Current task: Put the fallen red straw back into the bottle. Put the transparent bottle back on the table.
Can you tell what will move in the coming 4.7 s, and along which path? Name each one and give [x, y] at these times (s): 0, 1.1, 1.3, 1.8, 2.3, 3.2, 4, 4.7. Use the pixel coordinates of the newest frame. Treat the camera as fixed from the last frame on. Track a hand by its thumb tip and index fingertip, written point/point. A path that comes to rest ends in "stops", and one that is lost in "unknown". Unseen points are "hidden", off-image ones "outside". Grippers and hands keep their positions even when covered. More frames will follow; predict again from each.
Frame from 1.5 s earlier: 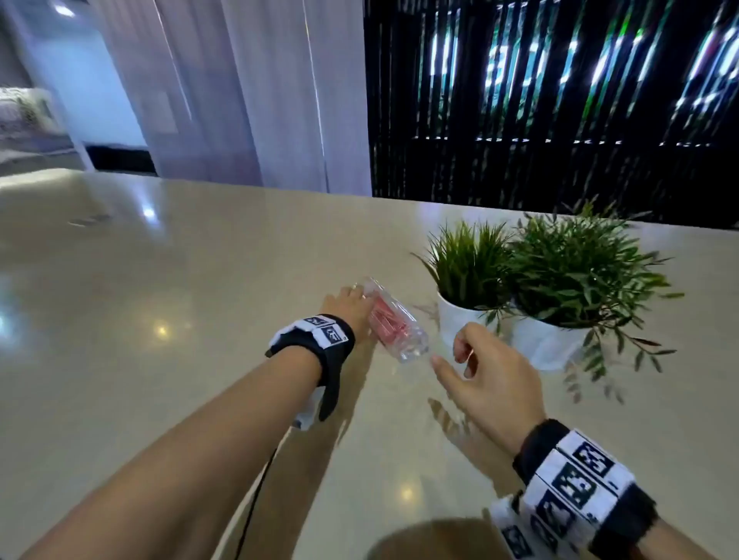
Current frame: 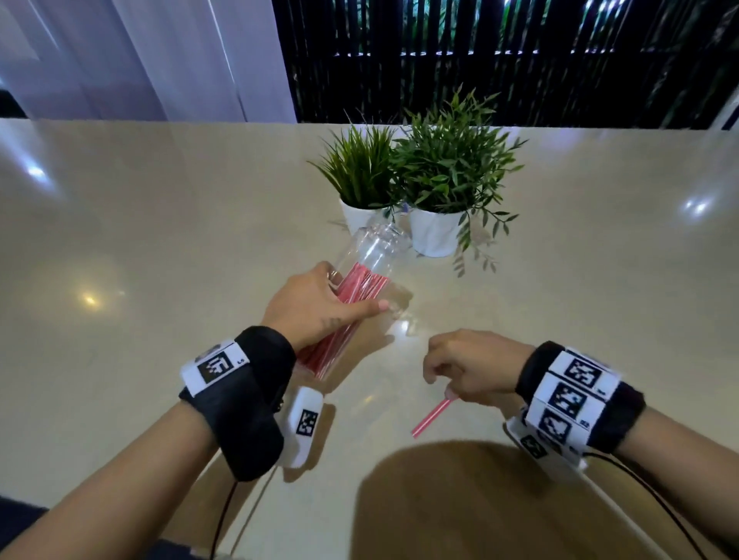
transparent bottle with red straws: [352, 298] [448, 268] [477, 240] [486, 213] [484, 207] [558, 225] [586, 211] [567, 214]
single red straw: [441, 408] [557, 77] [568, 52] [525, 107] hidden hidden hidden hidden
left hand: [396, 303]/[348, 286] [487, 266]/[436, 253] [519, 241]/[470, 226] [529, 220]/[471, 194] [529, 207]/[468, 186] [528, 200]/[499, 163] [581, 224]/[559, 187] [570, 229]/[531, 194]
right hand: [444, 391]/[428, 378] [563, 96]/[551, 75] [563, 59]/[562, 45] [522, 92]/[531, 101] [592, 32]/[565, 62] [557, 259]/[576, 197] [582, 231]/[590, 197] [566, 232]/[581, 210]

